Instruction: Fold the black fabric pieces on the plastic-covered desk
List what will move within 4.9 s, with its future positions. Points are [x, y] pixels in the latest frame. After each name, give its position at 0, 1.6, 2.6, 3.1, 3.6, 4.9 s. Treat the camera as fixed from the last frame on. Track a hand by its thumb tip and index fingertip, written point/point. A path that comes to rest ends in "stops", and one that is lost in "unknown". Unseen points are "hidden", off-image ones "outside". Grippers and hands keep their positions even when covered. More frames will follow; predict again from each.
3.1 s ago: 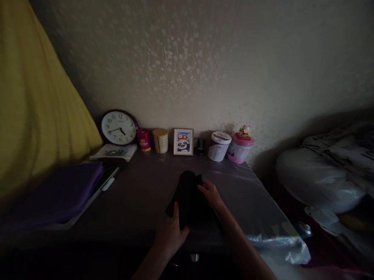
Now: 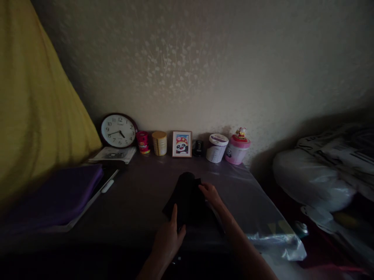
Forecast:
black folding umbrella: [186, 205] [184, 201] [194, 200] [193, 199] [192, 197] [194, 202]
left hand: [182, 224]/[174, 204] [181, 228]/[183, 208] unknown
right hand: [200, 185]/[199, 184] [182, 188]/[195, 181] [195, 182]/[197, 179] [197, 185]/[199, 182] [194, 183]/[198, 179] [193, 187]/[198, 185]

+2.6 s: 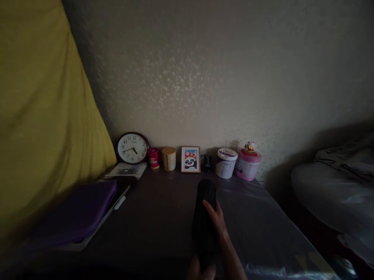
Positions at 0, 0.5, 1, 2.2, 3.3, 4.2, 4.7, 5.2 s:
right hand: [205, 200]/[207, 198] [207, 204]/[209, 200] [204, 202]/[208, 198] [203, 207]/[208, 204] [201, 209]/[205, 206] [203, 209]/[207, 207] [202, 212]/[206, 209] [199, 216]/[207, 205]

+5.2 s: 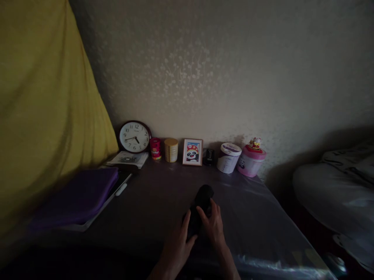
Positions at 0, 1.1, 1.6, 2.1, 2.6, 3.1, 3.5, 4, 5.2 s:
black folding umbrella: [198, 215] [197, 217] [196, 217] [195, 218] [196, 218] [196, 216] [196, 217] [192, 216] [211, 201]
left hand: [194, 235]/[190, 212] [191, 237]/[195, 216] [190, 239]/[188, 215] [183, 247]/[185, 217] [177, 245]/[190, 218] [176, 249]/[187, 220] [178, 248]/[184, 219] [173, 237]/[175, 212] [181, 232]/[175, 246]
right hand: [200, 207]/[208, 198] [198, 210]/[198, 213] [193, 205]/[192, 210] [203, 201]/[198, 198] [196, 211]/[185, 207] [228, 214]/[223, 210] [230, 215]/[226, 212] [230, 216]/[226, 213] unknown

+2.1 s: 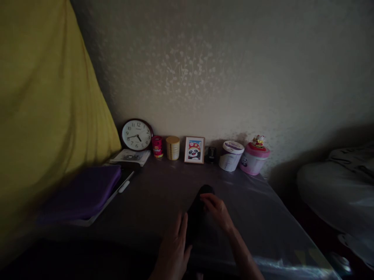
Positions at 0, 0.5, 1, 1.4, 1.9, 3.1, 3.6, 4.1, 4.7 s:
black folding umbrella: [197, 215] [197, 215] [198, 214] [197, 214] [194, 214] [212, 199] [210, 204] [204, 210] [212, 216]
left hand: [185, 244]/[187, 215] [179, 241]/[192, 216] [178, 245]/[189, 217] [180, 244]/[186, 216] [174, 233]/[176, 209] [182, 229]/[176, 243] [196, 237]/[185, 249] unknown
right hand: [204, 199]/[200, 196] [198, 208]/[187, 204] [229, 212]/[225, 208] [232, 213]/[228, 210] [232, 214]/[228, 211] unknown

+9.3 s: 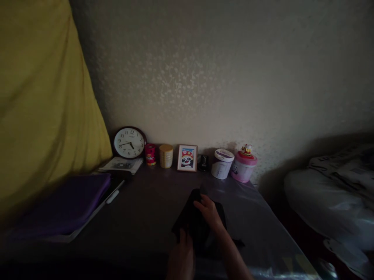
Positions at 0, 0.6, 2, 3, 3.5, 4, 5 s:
right hand: [195, 201]/[197, 194] [188, 206]/[189, 198] [186, 208]/[185, 212] [222, 215]/[220, 216] [207, 199]/[207, 197] [190, 200]/[192, 195] [192, 209]/[188, 207]

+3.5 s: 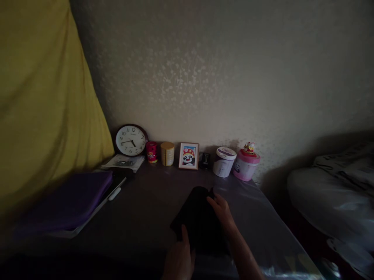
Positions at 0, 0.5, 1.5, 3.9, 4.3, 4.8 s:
left hand: [189, 249]/[183, 226] [189, 249]/[184, 228] [189, 252]/[186, 221] [188, 258]/[187, 239] [190, 245]/[184, 229] [191, 245]/[184, 227]
right hand: [208, 197]/[208, 195] [192, 198]/[193, 193] [193, 207]/[189, 205] [209, 244]/[210, 240] [231, 213]/[225, 211] [225, 208]/[226, 209]

